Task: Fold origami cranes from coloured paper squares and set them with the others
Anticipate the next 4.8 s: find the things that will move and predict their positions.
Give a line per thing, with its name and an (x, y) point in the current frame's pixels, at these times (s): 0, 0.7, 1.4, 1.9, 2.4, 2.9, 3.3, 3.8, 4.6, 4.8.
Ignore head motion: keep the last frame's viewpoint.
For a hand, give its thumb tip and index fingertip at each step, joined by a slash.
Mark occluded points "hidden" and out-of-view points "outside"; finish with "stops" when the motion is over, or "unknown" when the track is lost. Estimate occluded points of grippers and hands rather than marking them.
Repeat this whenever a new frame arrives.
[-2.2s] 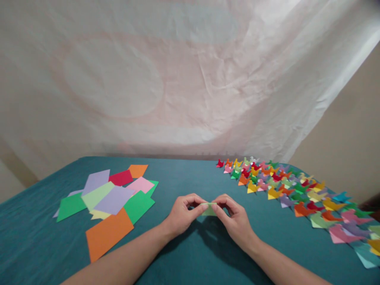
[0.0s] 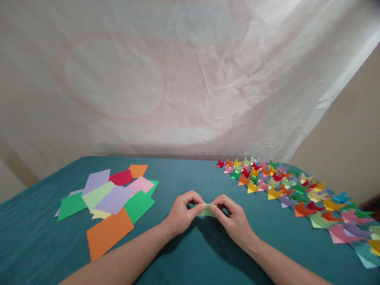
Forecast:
light green folded paper: (207, 211) (208, 213) (206, 209) (204, 206) (201, 202) (202, 204) (205, 208) (207, 204) (208, 207) (212, 203)
left hand: (206, 205)/(204, 210) (208, 206)/(206, 211) (208, 204)/(205, 208) (206, 201)/(202, 205) (202, 195)/(199, 200) (204, 198)/(201, 202) (207, 204)/(203, 209) (204, 197)/(208, 203) (207, 203)/(206, 208) (207, 203)/(206, 208)
right hand: (213, 207)/(213, 212) (213, 208)/(211, 215) (209, 209)/(216, 219) (210, 208)/(215, 218) (212, 206)/(213, 215) (211, 206)/(212, 214) (209, 210)/(215, 219) (214, 202)/(219, 213) (214, 202)/(213, 209) (217, 198)/(215, 203)

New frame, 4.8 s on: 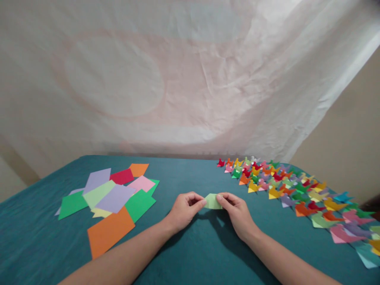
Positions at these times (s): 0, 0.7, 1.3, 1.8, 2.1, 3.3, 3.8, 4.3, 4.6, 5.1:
light green folded paper: (213, 202) (215, 194) (212, 198) (213, 200) (212, 201) (212, 203) (212, 207) (212, 211) (211, 213) (210, 214)
left hand: (208, 202)/(207, 207) (201, 194)/(202, 197) (205, 202)/(209, 193) (207, 205)/(211, 195) (206, 204)/(212, 196) (209, 208)/(215, 203) (210, 207)/(214, 207) (208, 208)/(209, 212) (207, 204)/(209, 205) (209, 207)/(211, 207)
right hand: (218, 197)/(215, 202) (225, 192)/(221, 196) (219, 195)/(215, 197) (218, 196)/(212, 197) (217, 198)/(212, 197) (215, 201)/(208, 199) (213, 202)/(209, 204) (212, 205)/(209, 208) (212, 206)/(208, 210) (213, 208)/(209, 216)

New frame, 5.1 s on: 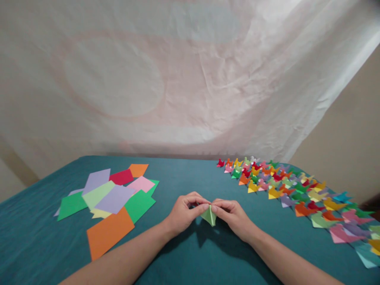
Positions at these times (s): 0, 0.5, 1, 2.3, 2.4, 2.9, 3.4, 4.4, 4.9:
left hand: (208, 207)/(211, 207) (210, 208)/(211, 209) (209, 209)/(209, 208) (205, 212)/(214, 209) (204, 212)/(214, 210) (207, 215)/(211, 213) (213, 227)/(213, 222) (210, 238)/(214, 224) (201, 211)/(208, 210)
right hand: (212, 208)/(209, 217) (212, 210)/(208, 219) (210, 211)/(207, 219) (213, 200)/(212, 205) (212, 201)/(213, 205) (212, 203)/(215, 204) stops

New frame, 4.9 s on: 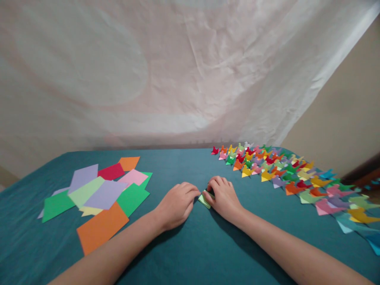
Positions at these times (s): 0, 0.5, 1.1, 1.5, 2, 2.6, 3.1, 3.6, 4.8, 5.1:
left hand: (195, 200)/(202, 198) (201, 209)/(206, 203) (201, 210)/(204, 205) (203, 209)/(203, 206) (203, 210)/(204, 207) (206, 220)/(209, 206) (208, 224)/(210, 207) (208, 222)/(206, 206) (202, 211)/(205, 205) (201, 208)/(205, 204)
right hand: (206, 192)/(209, 191) (206, 192)/(209, 191) (210, 198)/(203, 196) (213, 208)/(203, 201) (230, 214)/(206, 211) (236, 209)/(212, 217) (218, 202)/(204, 198) (213, 198)/(204, 193) (231, 210)/(207, 210) (225, 205)/(208, 208)

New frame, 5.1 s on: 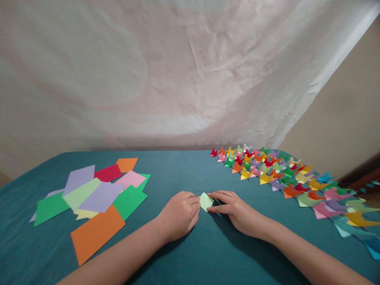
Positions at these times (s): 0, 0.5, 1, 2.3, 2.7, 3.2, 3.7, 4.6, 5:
light green folded paper: (206, 202) (205, 204) (204, 204) (207, 205) (207, 207) (207, 211) (207, 211) (209, 207) (210, 207)
left hand: (200, 211)/(204, 207) (198, 207)/(206, 204) (199, 209)/(208, 205) (206, 213)/(209, 207) (204, 208)/(201, 214) (205, 210)/(203, 215) (204, 208)/(203, 214) (201, 207)/(203, 210) (202, 209)/(205, 210)
right hand: (224, 209)/(207, 212) (218, 206)/(207, 201) (213, 208)/(208, 207) (215, 205)/(211, 205) (214, 206)/(212, 209) (213, 208)/(212, 213) (212, 209)/(212, 213) (216, 208)/(212, 209) (220, 207)/(215, 208)

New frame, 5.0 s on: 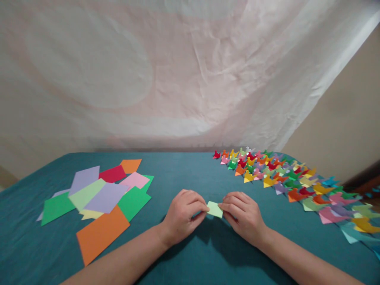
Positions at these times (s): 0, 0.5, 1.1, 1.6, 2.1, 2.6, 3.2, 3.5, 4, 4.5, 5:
left hand: (207, 211)/(210, 213) (206, 209)/(210, 206) (209, 216)/(211, 209) (208, 217)/(212, 209) (206, 214)/(213, 211) (206, 213)/(211, 212) (208, 218)/(215, 216) (212, 225)/(217, 215) (213, 234)/(216, 213) stops
right hand: (224, 209)/(219, 210) (226, 207)/(220, 207) (222, 205)/(220, 207) (221, 211)/(216, 208) (219, 214)/(214, 211) (221, 208)/(216, 211) (222, 207)/(219, 211) (221, 205)/(221, 209) stops

